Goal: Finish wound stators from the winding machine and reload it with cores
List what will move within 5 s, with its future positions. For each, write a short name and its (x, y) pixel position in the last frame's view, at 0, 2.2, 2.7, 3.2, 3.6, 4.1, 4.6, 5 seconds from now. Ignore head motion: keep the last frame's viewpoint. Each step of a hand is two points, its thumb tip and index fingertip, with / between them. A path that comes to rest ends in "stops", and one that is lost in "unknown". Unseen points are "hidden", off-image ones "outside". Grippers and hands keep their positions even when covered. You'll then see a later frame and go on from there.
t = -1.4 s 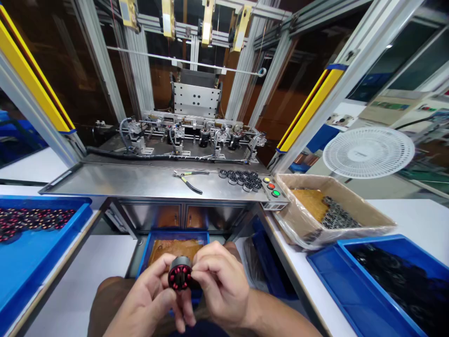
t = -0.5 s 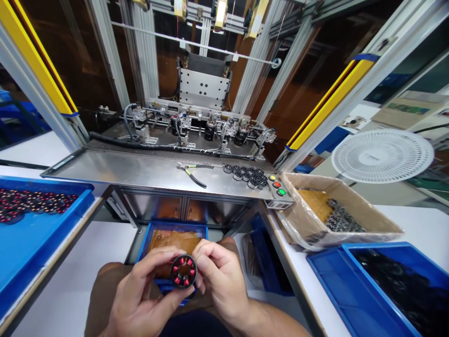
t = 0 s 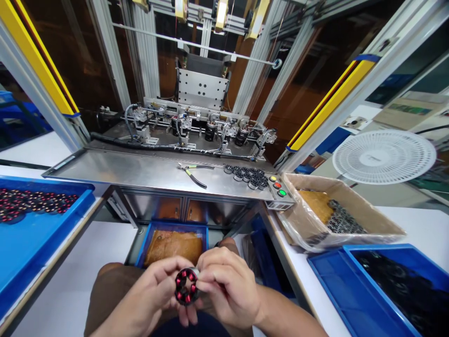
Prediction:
wound stator with red coils: (187, 286) (188, 277) (188, 278) (192, 268) (181, 252) (177, 247) (191, 256) (189, 264)
right hand: (205, 283)/(197, 284) (202, 273)/(196, 281) (207, 266)/(202, 274) (208, 258)/(207, 269) (200, 258)/(202, 274) (194, 263)/(184, 275) (192, 275)/(193, 268) (199, 289)/(200, 266)

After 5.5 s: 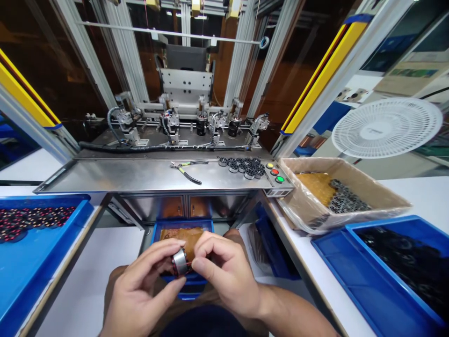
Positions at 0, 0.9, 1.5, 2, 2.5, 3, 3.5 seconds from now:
wound stator with red coils: (180, 263) (173, 281) (140, 269) (138, 267) (139, 258) (153, 259) (153, 259)
green and black wire cutters: (186, 169) (186, 169) (180, 170) (183, 172) (199, 246) (184, 290) (185, 287)
left hand: (178, 276)/(177, 251) (167, 293)/(180, 270) (131, 272)/(133, 261) (130, 270)/(133, 260) (139, 267)/(138, 245) (154, 269)/(151, 247) (152, 272)/(150, 250)
right hand: (190, 263)/(198, 274) (199, 276)/(195, 279) (180, 184)/(181, 165) (185, 179)/(186, 173) (203, 267)/(195, 230) (196, 313)/(178, 268) (199, 308)/(175, 269)

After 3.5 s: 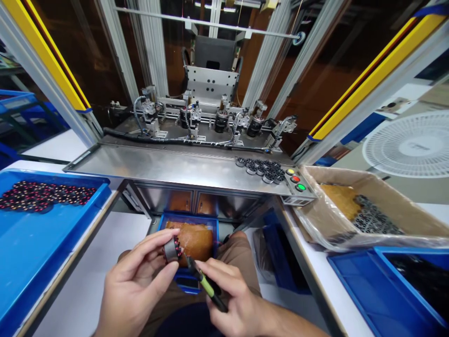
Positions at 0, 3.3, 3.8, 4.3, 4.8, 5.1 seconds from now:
green and black wire cutters: (206, 284) hidden hidden (216, 313) (206, 297) (206, 294)

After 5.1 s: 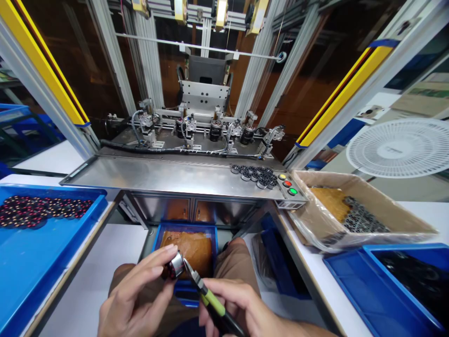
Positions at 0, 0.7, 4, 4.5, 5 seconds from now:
green and black wire cutters: (208, 296) (207, 296) hidden hidden (262, 170)
left hand: (164, 277)/(161, 270) (163, 278)/(162, 263) (379, 200)/(369, 195) (384, 204)/(378, 199) (392, 279)/(369, 255)
right hand: outside/(188, 289) outside/(191, 304) outside/(428, 314) unknown

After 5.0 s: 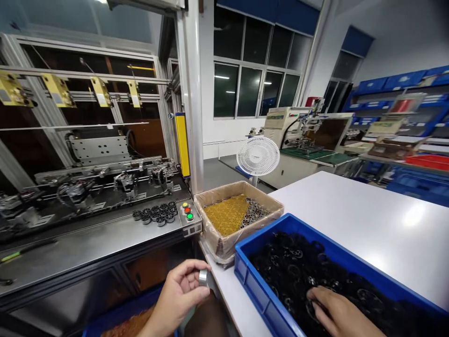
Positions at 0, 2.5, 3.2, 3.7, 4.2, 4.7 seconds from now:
steel stator core: (203, 278) hidden (216, 324) (220, 324) outside outside
black plastic stator end cap: (311, 301) outside (215, 332) hidden hidden hidden
black plastic stator end cap: hidden hidden hidden (257, 313) outside outside
right hand: (316, 303)/(305, 303) outside/(244, 335) (288, 272)/(290, 266) (260, 312)/(258, 304) outside outside

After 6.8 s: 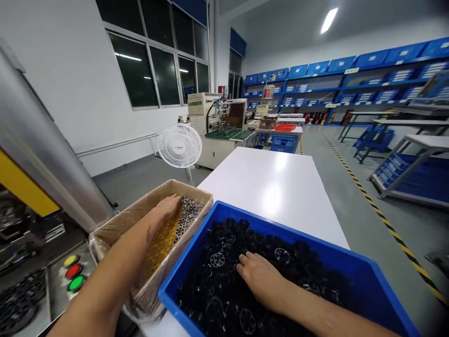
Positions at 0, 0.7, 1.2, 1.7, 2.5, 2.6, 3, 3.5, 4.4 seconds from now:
steel stator core: hidden (167, 221) hidden hidden hidden hidden outside outside hidden
left hand: (185, 205)/(184, 200) (169, 227)/(170, 216) unknown
right hand: (251, 278)/(239, 269) (239, 285)/(232, 271) outside unknown

